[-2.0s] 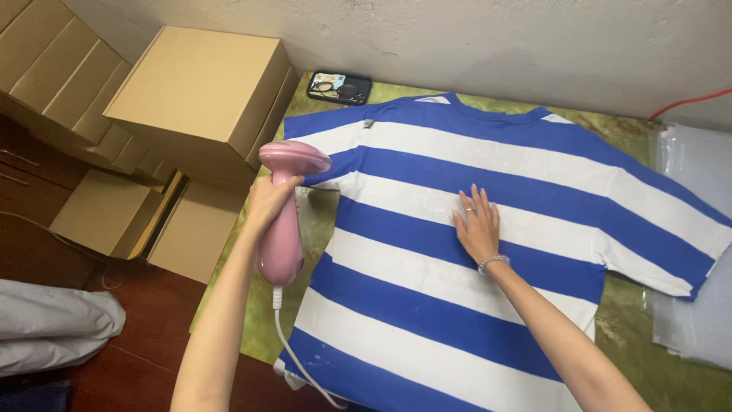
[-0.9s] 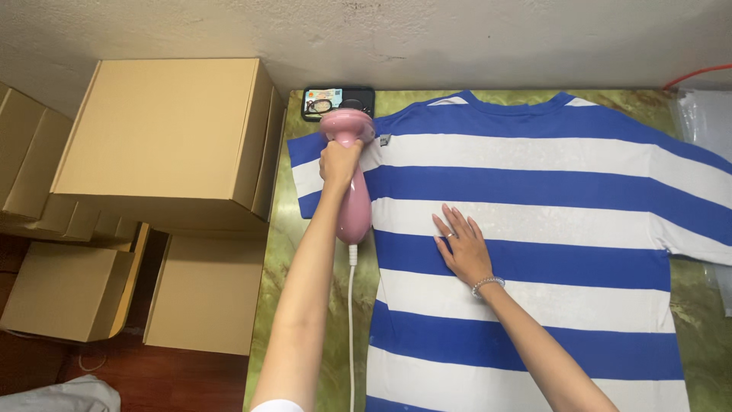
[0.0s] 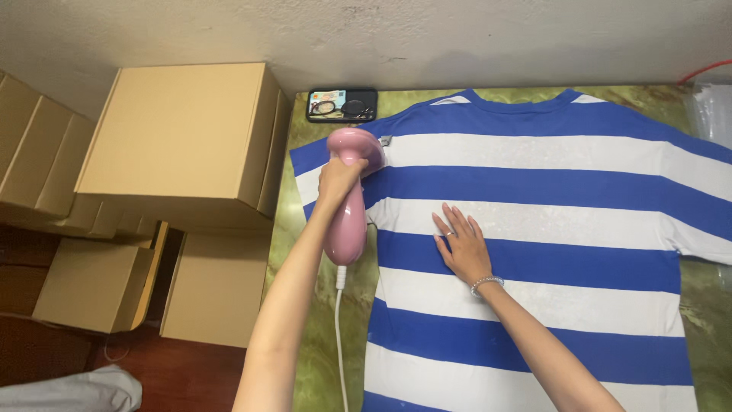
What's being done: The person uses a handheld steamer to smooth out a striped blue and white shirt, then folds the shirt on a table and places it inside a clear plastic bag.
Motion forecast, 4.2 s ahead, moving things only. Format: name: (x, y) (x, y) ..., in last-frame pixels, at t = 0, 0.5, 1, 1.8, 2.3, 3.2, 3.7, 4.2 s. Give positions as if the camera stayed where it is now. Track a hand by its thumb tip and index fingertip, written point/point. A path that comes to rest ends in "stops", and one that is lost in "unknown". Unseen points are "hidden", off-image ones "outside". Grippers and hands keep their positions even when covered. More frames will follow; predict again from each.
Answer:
pink handheld steamer: (348, 192) (340, 180) (293, 254) (353, 168) (330, 224) (330, 243) (316, 246) (333, 174)
left hand: (367, 163)/(347, 168) (350, 149)/(333, 157) (311, 223)/(289, 224) (365, 137)/(346, 146) (344, 189)/(328, 197) (356, 217)/(335, 210) (338, 214)/(320, 217) (339, 144)/(323, 154)

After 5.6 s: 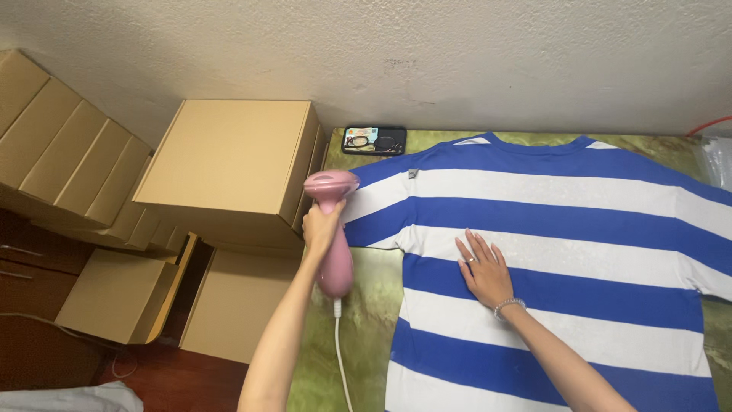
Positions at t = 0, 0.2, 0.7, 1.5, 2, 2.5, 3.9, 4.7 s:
pink handheld steamer: (332, 231) (315, 270) (326, 329) (359, 349) (359, 349) (359, 349) (359, 349) (346, 345)
blue and white striped shirt: (547, 280) (547, 280) (547, 280) (547, 280) (547, 280) (537, 298) (540, 298) (544, 301)
left hand: (345, 201)/(324, 208) (331, 244)/(309, 243) (355, 329)/(330, 320) (397, 400)/(373, 391) (406, 406)/(396, 406) (385, 375)/(382, 375) (433, 380)/(420, 359) (369, 366)/(350, 338)
right hand: (460, 263)/(454, 242) (460, 264)/(457, 242) (538, 343)/(538, 313) outside outside outside outside/(728, 411) outside

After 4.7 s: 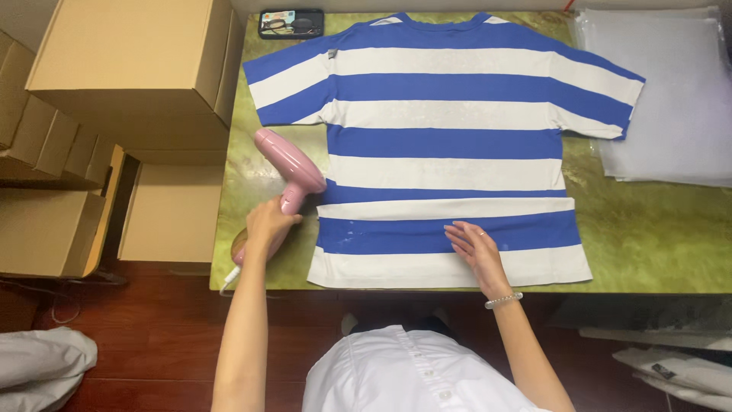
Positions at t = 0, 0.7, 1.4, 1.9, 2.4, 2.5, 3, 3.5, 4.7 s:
pink handheld steamer: (280, 204) (306, 242) (429, 261) (537, 253) (517, 249) (510, 254) (650, 265) (539, 246) (588, 261)
left hand: (303, 219)/(284, 202) (325, 249)/(316, 240) (348, 230)/(345, 216) (355, 235)/(340, 218) (404, 225)/(395, 206) (417, 227)/(404, 209) (420, 227)/(405, 209) (436, 223)/(424, 206) (449, 228)/(435, 209)
right hand: (466, 225)/(455, 220) (292, 220)/(302, 217) (398, 278)/(413, 261) (505, 261)/(510, 263) (489, 260)/(493, 258) (479, 267)/(483, 267) (608, 273)/(610, 275) (510, 257)/(511, 255) (558, 269)/(560, 269)

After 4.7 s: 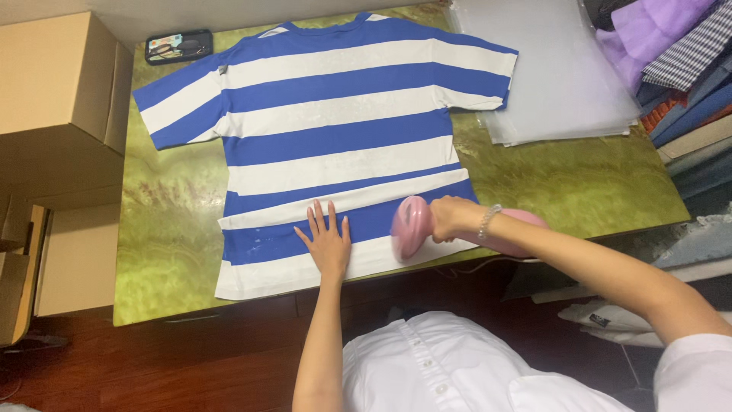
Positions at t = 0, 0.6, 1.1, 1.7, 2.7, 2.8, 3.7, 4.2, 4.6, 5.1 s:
pink handheld steamer: (460, 224) (560, 206) (539, 201) (427, 238) (544, 216) (506, 219) (278, 264) (293, 256) (313, 250) (366, 226)
left hand: (346, 219)/(331, 203) (345, 220)/(331, 204) (347, 220)/(333, 203) (320, 223)/(312, 206) (317, 239)/(304, 222) (302, 244)/(288, 229) (210, 273)/(213, 263) (220, 273)/(215, 269) (228, 280)/(211, 265) (231, 283)/(212, 263)
right hand: (439, 237)/(442, 237) (525, 216)/(527, 215) (525, 212)/(523, 209) (411, 258)/(411, 250) (515, 232)/(512, 230) (482, 236)/(482, 231) (258, 281)/(265, 279) (269, 275)/(278, 272) (301, 266)/(307, 260) (353, 244)/(361, 234)

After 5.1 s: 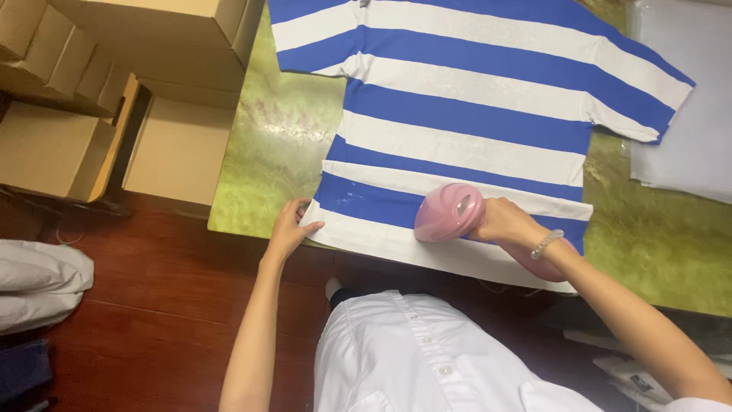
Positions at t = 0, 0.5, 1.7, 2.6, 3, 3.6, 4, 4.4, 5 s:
pink handheld steamer: (487, 224) (386, 209) (386, 214) (275, 166) (259, 153) (280, 157) stops
blue and white striped shirt: (464, 128) (465, 133) (461, 131) (461, 131) (461, 131) (461, 131) (461, 131) (458, 129) (480, 146)
left hand: (323, 228)/(309, 202) (324, 226)/(311, 202) (299, 221)/(296, 214) (286, 179)/(293, 174) (282, 161)/(280, 157) (305, 165)/(291, 164) (302, 164)/(291, 155) (330, 196)/(303, 187) (330, 209)/(326, 215)
right hand: (470, 238)/(474, 228) (362, 218)/(376, 217) (360, 226)/(368, 224) (266, 138)/(276, 136) (356, 170)/(358, 168) (448, 196)/(445, 192) (533, 237)/(532, 231) (547, 265)/(565, 264) (605, 257)/(593, 258)

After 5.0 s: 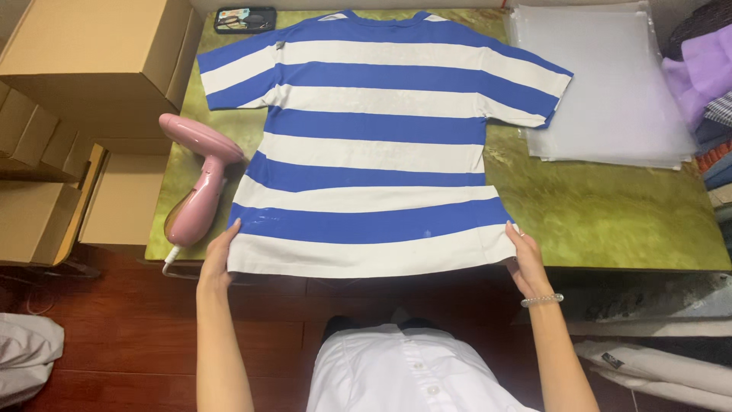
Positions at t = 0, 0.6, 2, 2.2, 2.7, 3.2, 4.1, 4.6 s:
blue and white striped shirt: (375, 142) (369, 169) (375, 127) (376, 124) (377, 116) (378, 118) (377, 116) (377, 107)
left hand: (247, 216)/(249, 225) (245, 265)/(240, 261) (233, 152)/(235, 151) (234, 147)/(235, 146) (259, 121)/(247, 126) (291, 148)/(284, 137) (256, 127)/(252, 131) (355, 142)/(350, 126)
right hand: (505, 223)/(501, 228) (504, 273)/(502, 278) (516, 165)/(514, 159) (512, 159)/(510, 153) (509, 138)/(504, 146) (483, 151)/(498, 149) (496, 138)/(503, 140) (385, 148)/(383, 133)

